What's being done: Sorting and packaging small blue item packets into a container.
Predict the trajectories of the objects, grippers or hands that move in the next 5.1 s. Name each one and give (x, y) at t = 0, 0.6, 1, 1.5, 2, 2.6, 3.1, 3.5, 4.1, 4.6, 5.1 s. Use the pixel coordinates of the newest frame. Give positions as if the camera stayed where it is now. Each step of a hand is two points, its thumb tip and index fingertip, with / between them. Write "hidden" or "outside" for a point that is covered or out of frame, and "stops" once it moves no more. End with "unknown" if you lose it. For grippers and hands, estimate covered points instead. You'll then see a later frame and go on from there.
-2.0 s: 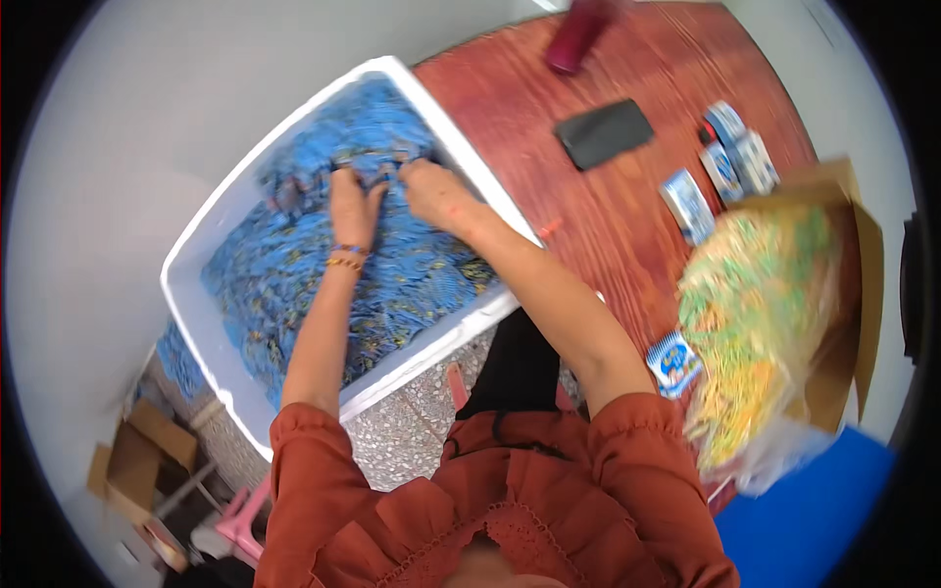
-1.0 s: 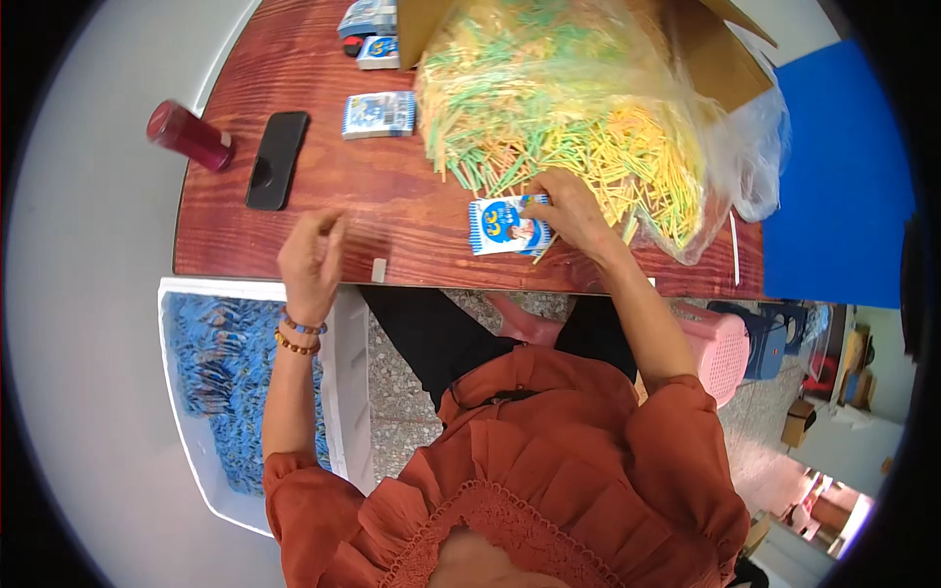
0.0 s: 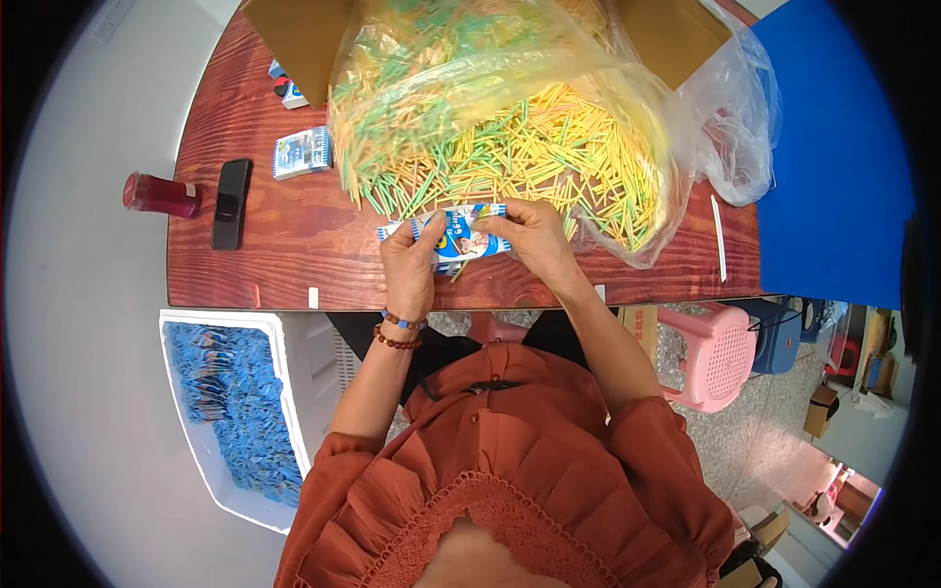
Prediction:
blue and white candy packet: (462, 232) (491, 232) (495, 227) (498, 235) (495, 235) (473, 240) (483, 239) stops
left hand: (440, 218)/(445, 213) (463, 215)/(472, 218) (447, 214)/(465, 214) (465, 219)/(477, 218) (459, 221)/(478, 231) (438, 231)/(456, 237) (448, 230)/(464, 235) (452, 232)/(466, 235) stops
right hand: (478, 223)/(474, 221) (511, 222)/(503, 225) (534, 238)/(534, 225) (503, 260)/(490, 243) (529, 253)/(518, 235) (602, 126)/(589, 111) (603, 133)/(597, 121) (623, 134)/(623, 132) (602, 139)/(613, 135) (617, 149)/(616, 156) (610, 155)/(622, 153)

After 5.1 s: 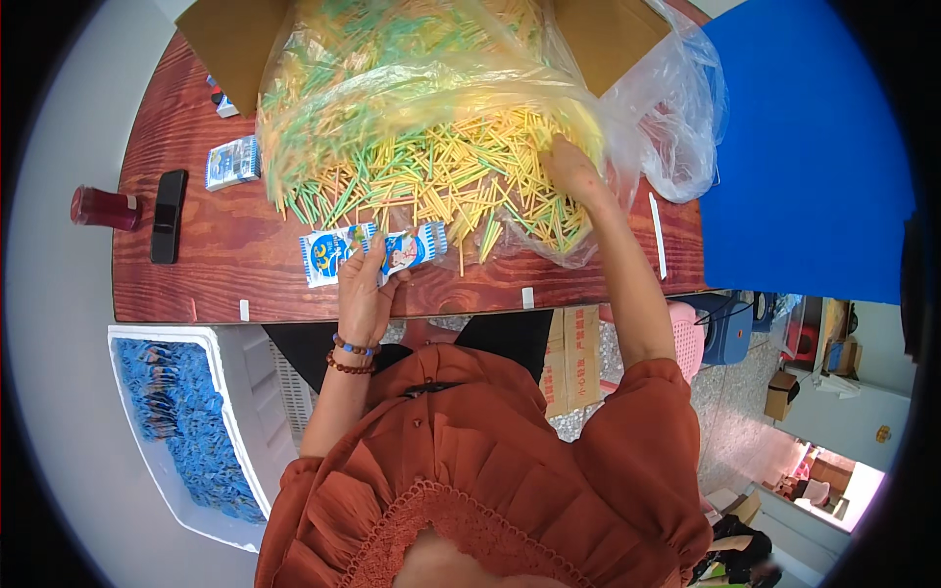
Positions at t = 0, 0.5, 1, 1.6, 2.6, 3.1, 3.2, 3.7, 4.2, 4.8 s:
blue and white candy packet: (407, 248) (412, 249) (414, 248) (427, 230) (423, 218) (432, 198) (434, 190) (449, 171) (454, 160) (388, 176)
bunch of yellow candy sticks: hidden (561, 159) (546, 145) (518, 175) (484, 193) (467, 171) (464, 162) (480, 149) hidden hidden
left hand: (377, 238)/(393, 242) (381, 240)/(394, 243) (384, 242)/(397, 244) (396, 221)/(416, 229) (391, 206)/(416, 209) (400, 190)/(427, 189) (404, 184)/(430, 184) (412, 166)/(439, 163) (417, 159)/(439, 147) (392, 188)/(394, 165)
right hand: (543, 154)/(556, 152) (552, 152)/(545, 142) (545, 148)/(536, 139) (524, 153)/(516, 144) (500, 180)/(482, 168) (475, 174)/(459, 137) (482, 167)/(455, 136) (502, 138)/(470, 107) (476, 172)/(487, 137) (402, 156)/(397, 158)

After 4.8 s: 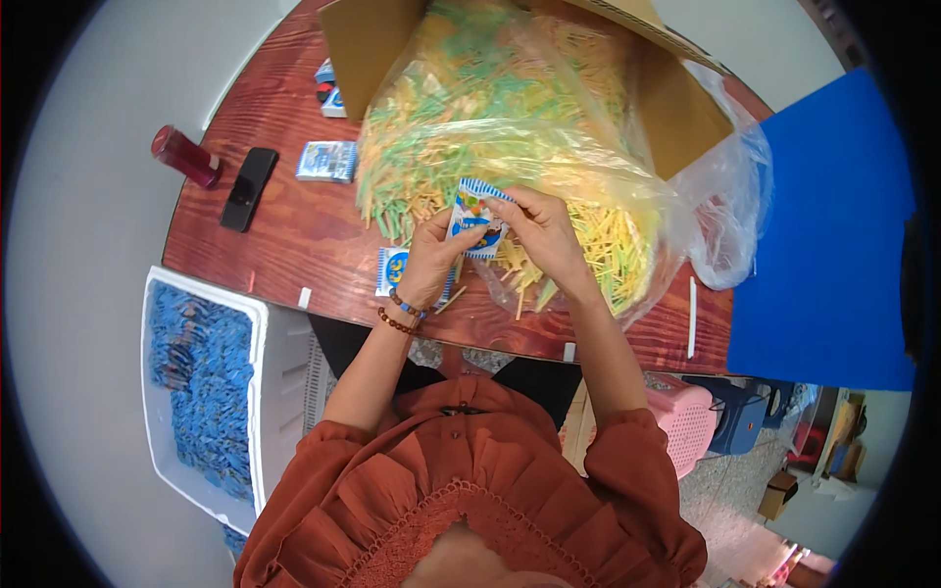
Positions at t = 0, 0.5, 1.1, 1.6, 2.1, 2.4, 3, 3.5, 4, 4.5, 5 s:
blue and white candy packet: (479, 218) (406, 222) (339, 201) (334, 189) stops
blue and white candy packet: (400, 273) (400, 273) (400, 273) (415, 275) (436, 253) (469, 266) (485, 269) (485, 270) (486, 270) (491, 271) (495, 274)
left hand: (478, 229)/(483, 209) (401, 237)/(407, 227) (332, 207)/(336, 202) (325, 188)/(313, 182) (438, 248)/(436, 242) (459, 256)/(460, 251) (458, 253)/(467, 258) (459, 254)/(470, 255) (461, 256)/(470, 256) (464, 256)/(474, 254) (469, 256)/(479, 254)
right hand: (497, 203)/(490, 203) (406, 219)/(404, 217) (408, 242)/(408, 236) (434, 260)/(449, 248) (459, 249)/(462, 252) (493, 257)/(498, 266) (561, 237)/(548, 244) (636, 235)/(640, 232) (626, 234)/(632, 222) (620, 258)/(627, 257) (619, 252)/(621, 244)

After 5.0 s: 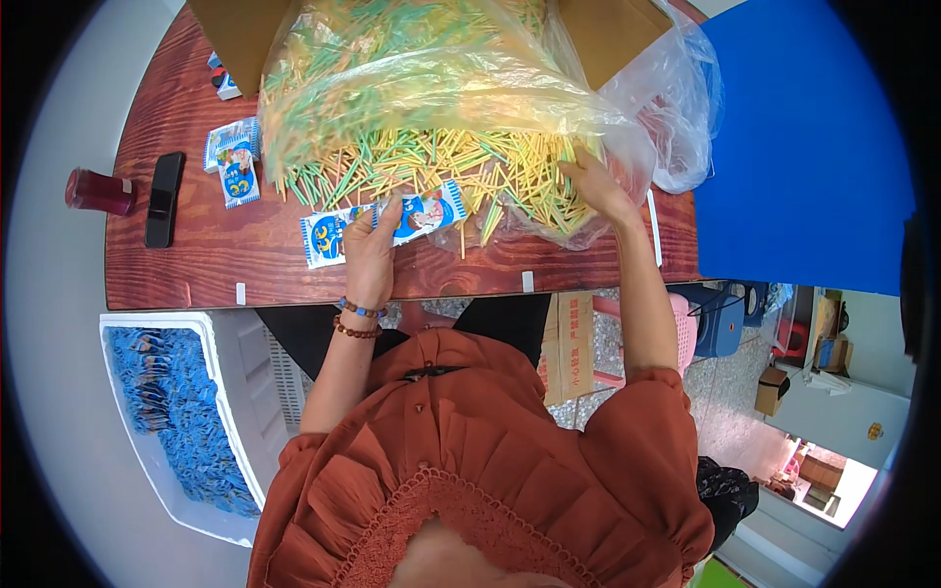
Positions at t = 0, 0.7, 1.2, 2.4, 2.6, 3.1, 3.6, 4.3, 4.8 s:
blue and white candy packet: (423, 215) (437, 218) (440, 216) (427, 211) (426, 201) (417, 182) (404, 190) (426, 199) (411, 193)
bunch of yellow and green candy sticks: (568, 157) (581, 154) (555, 162) (486, 183) (473, 183) hidden hidden hidden hidden
single yellow candy stick: hidden hidden hidden hidden hidden hidden hidden (492, 161) (459, 154)
left hand: (393, 201)/(404, 197) (407, 206)/(420, 204) (410, 206)/(424, 205) (399, 197)/(424, 187) (399, 191)/(426, 178) (388, 178)/(412, 168) (375, 185)/(399, 172) (392, 187)/(421, 178) (382, 185)/(410, 172)
right hand: (560, 164)/(561, 156) (583, 137)/(572, 132) (563, 152)/(554, 148) (479, 186)/(460, 165) (475, 181)/(452, 149) (486, 177)/(485, 142) (506, 185)/(514, 186) (501, 162)/(505, 151) (454, 171)/(459, 166)

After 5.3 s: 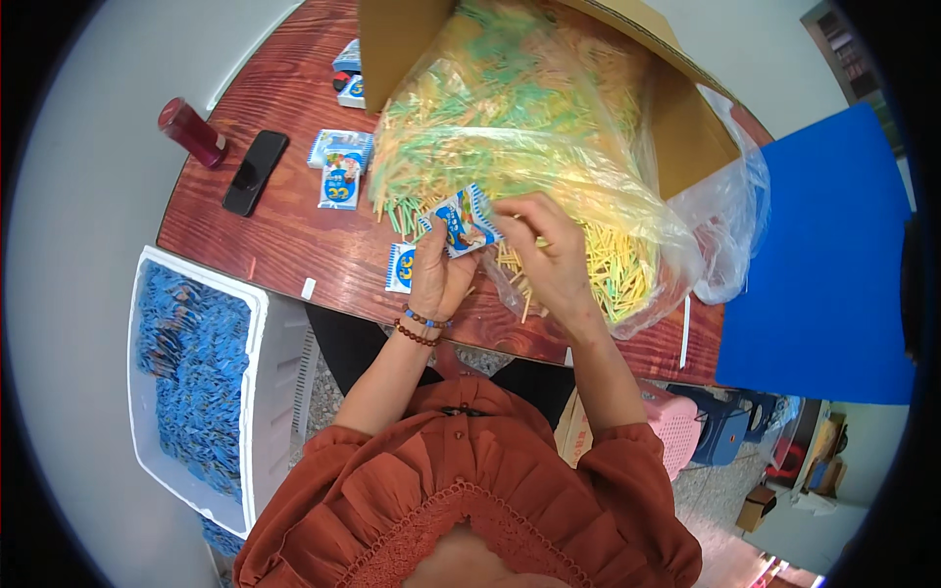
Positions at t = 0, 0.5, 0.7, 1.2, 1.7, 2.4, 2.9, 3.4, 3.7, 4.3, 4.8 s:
blue and white candy packet: (460, 222) (391, 188) (342, 188) (344, 183) (347, 183) (338, 184) stops
blue and white candy packet: (404, 269) (404, 269) (404, 269) (404, 269) (434, 245) (479, 272) (495, 275) (498, 273) (507, 281) stops
left hand: (436, 219)/(462, 204) (338, 212)/(351, 185) (326, 215)/(310, 200) (345, 208)/(324, 185) (359, 204)/(324, 185) (470, 259)/(470, 254) (468, 253)/(476, 257) (474, 251)/(486, 259) (483, 257)/(491, 260) stops
right hand: (499, 229)/(498, 212) (411, 176)/(402, 177) (351, 163)/(355, 171) (437, 248)/(446, 236) (454, 237)/(455, 232) (493, 270)/(493, 272) (518, 269)/(510, 274) (531, 290)/(538, 275) (510, 308)/(511, 285) (512, 313)/(517, 301) (630, 219)/(630, 214)

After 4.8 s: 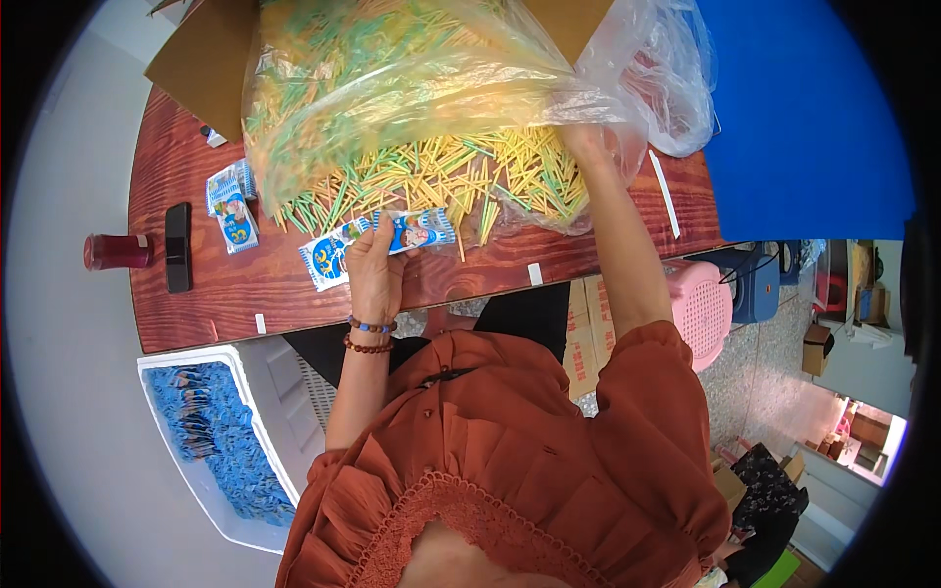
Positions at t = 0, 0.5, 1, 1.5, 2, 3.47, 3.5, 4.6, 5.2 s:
blue and white candy packet: (413, 231) (413, 229) (412, 228) (414, 222) (434, 215) (419, 189) (416, 186) (245, 231) (242, 226)
bunch of yellow candy sticks: hidden hidden hidden (559, 132) (507, 177) (423, 165) (415, 164) hidden hidden
left hand: (381, 217)/(399, 222) (383, 218)/(401, 220) (381, 218)/(398, 220) (388, 214)/(403, 219) (401, 209)/(423, 211) (387, 184)/(411, 175) (385, 185)/(409, 175) (240, 235)/(242, 233) (229, 238)/(209, 241)
right hand: (542, 97)/(541, 92) (515, 84)/(522, 69) (540, 113)/(545, 122) (559, 113)/(545, 115) (506, 169)/(486, 167) (429, 165)/(410, 128) (428, 165)/(410, 126) (351, 226)/(351, 217) (354, 218)/(362, 208)

